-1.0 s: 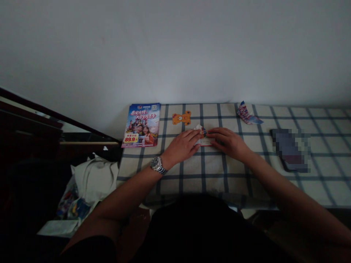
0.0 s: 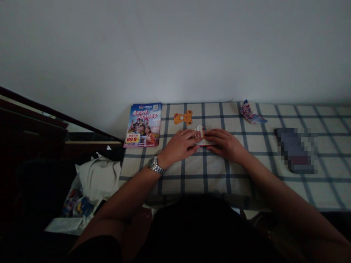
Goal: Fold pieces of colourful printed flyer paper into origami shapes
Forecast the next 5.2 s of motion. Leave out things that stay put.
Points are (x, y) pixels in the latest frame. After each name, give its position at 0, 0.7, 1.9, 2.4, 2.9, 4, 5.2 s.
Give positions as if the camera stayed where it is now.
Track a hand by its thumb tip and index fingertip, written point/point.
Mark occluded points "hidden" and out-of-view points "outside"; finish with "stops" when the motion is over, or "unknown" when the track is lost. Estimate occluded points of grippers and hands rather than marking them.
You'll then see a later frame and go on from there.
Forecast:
left hand: (198, 147)/(203, 140) (200, 147)/(202, 140) (199, 139)/(201, 136) (200, 144)/(204, 138) (203, 147)/(203, 138) (198, 145)/(200, 139) (198, 143)/(201, 137)
right hand: (208, 148)/(203, 140) (209, 143)/(204, 141) (205, 136)/(204, 134) (205, 135)/(204, 134) (207, 139)/(202, 135) (207, 143)/(200, 136) (207, 142)/(202, 136)

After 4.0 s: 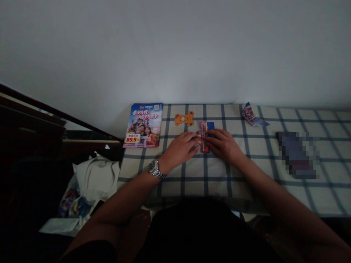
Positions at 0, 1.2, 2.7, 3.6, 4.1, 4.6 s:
right hand: (208, 145)/(201, 138) (208, 144)/(203, 138) (209, 143)/(205, 138) (211, 141)/(206, 138) (210, 135)/(208, 135) (209, 136)/(207, 136)

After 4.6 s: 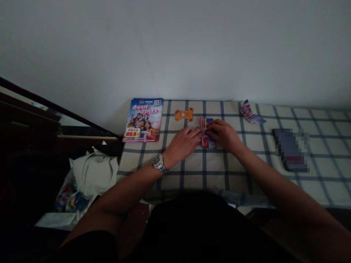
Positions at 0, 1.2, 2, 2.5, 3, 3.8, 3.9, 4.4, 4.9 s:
right hand: (208, 132)/(206, 132) (208, 147)/(205, 135) (209, 131)/(208, 131) (208, 123)/(207, 125) (208, 117)/(206, 118) (207, 123)/(207, 123) (207, 126)/(206, 124) (208, 126)/(207, 126) (208, 117)/(207, 118)

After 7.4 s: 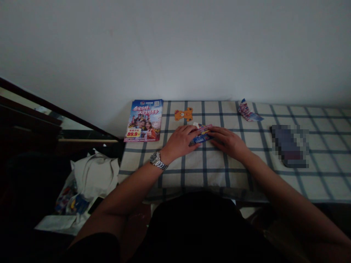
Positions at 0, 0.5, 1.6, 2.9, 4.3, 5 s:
left hand: (199, 144)/(202, 132) (198, 140)/(202, 132) (192, 129)/(191, 125) (198, 142)/(202, 136) (200, 141)/(203, 133) (197, 140)/(200, 131)
right hand: (212, 142)/(206, 135) (211, 139)/(206, 133) (214, 130)/(214, 128) (210, 132)/(208, 125) (208, 140)/(202, 134) (206, 137)/(201, 134)

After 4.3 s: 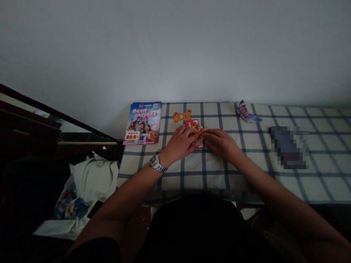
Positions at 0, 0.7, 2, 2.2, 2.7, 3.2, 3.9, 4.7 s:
left hand: (199, 143)/(202, 135) (196, 142)/(200, 133) (195, 143)/(196, 137) (195, 145)/(196, 136) (196, 143)/(196, 137) (195, 135)/(197, 131) (196, 138)/(199, 133) (199, 141)/(198, 134)
right hand: (207, 142)/(201, 136) (205, 139)/(201, 136) (203, 143)/(199, 138) (203, 141)/(200, 140) (204, 139)/(201, 137) stops

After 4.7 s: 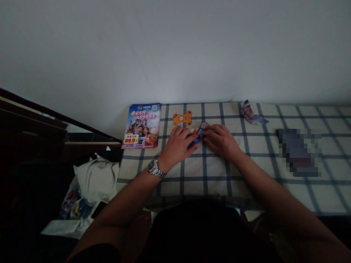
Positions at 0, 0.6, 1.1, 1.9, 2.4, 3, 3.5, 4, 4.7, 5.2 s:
partly folded colourful flyer paper: (198, 135) (201, 140) stops
left hand: (200, 145)/(199, 136) (204, 153)/(203, 142) (204, 155)/(206, 141) (202, 152)/(204, 142) (201, 149)/(204, 142) (195, 148)/(204, 142) (196, 149)/(203, 146) (197, 148)/(204, 145) (200, 148)/(204, 143) (200, 148)/(204, 144)
right hand: (206, 140)/(201, 134) (206, 141)/(202, 138) (207, 140)/(201, 136) (205, 140)/(200, 133) (205, 140)/(200, 134) (204, 147)/(200, 134) stops

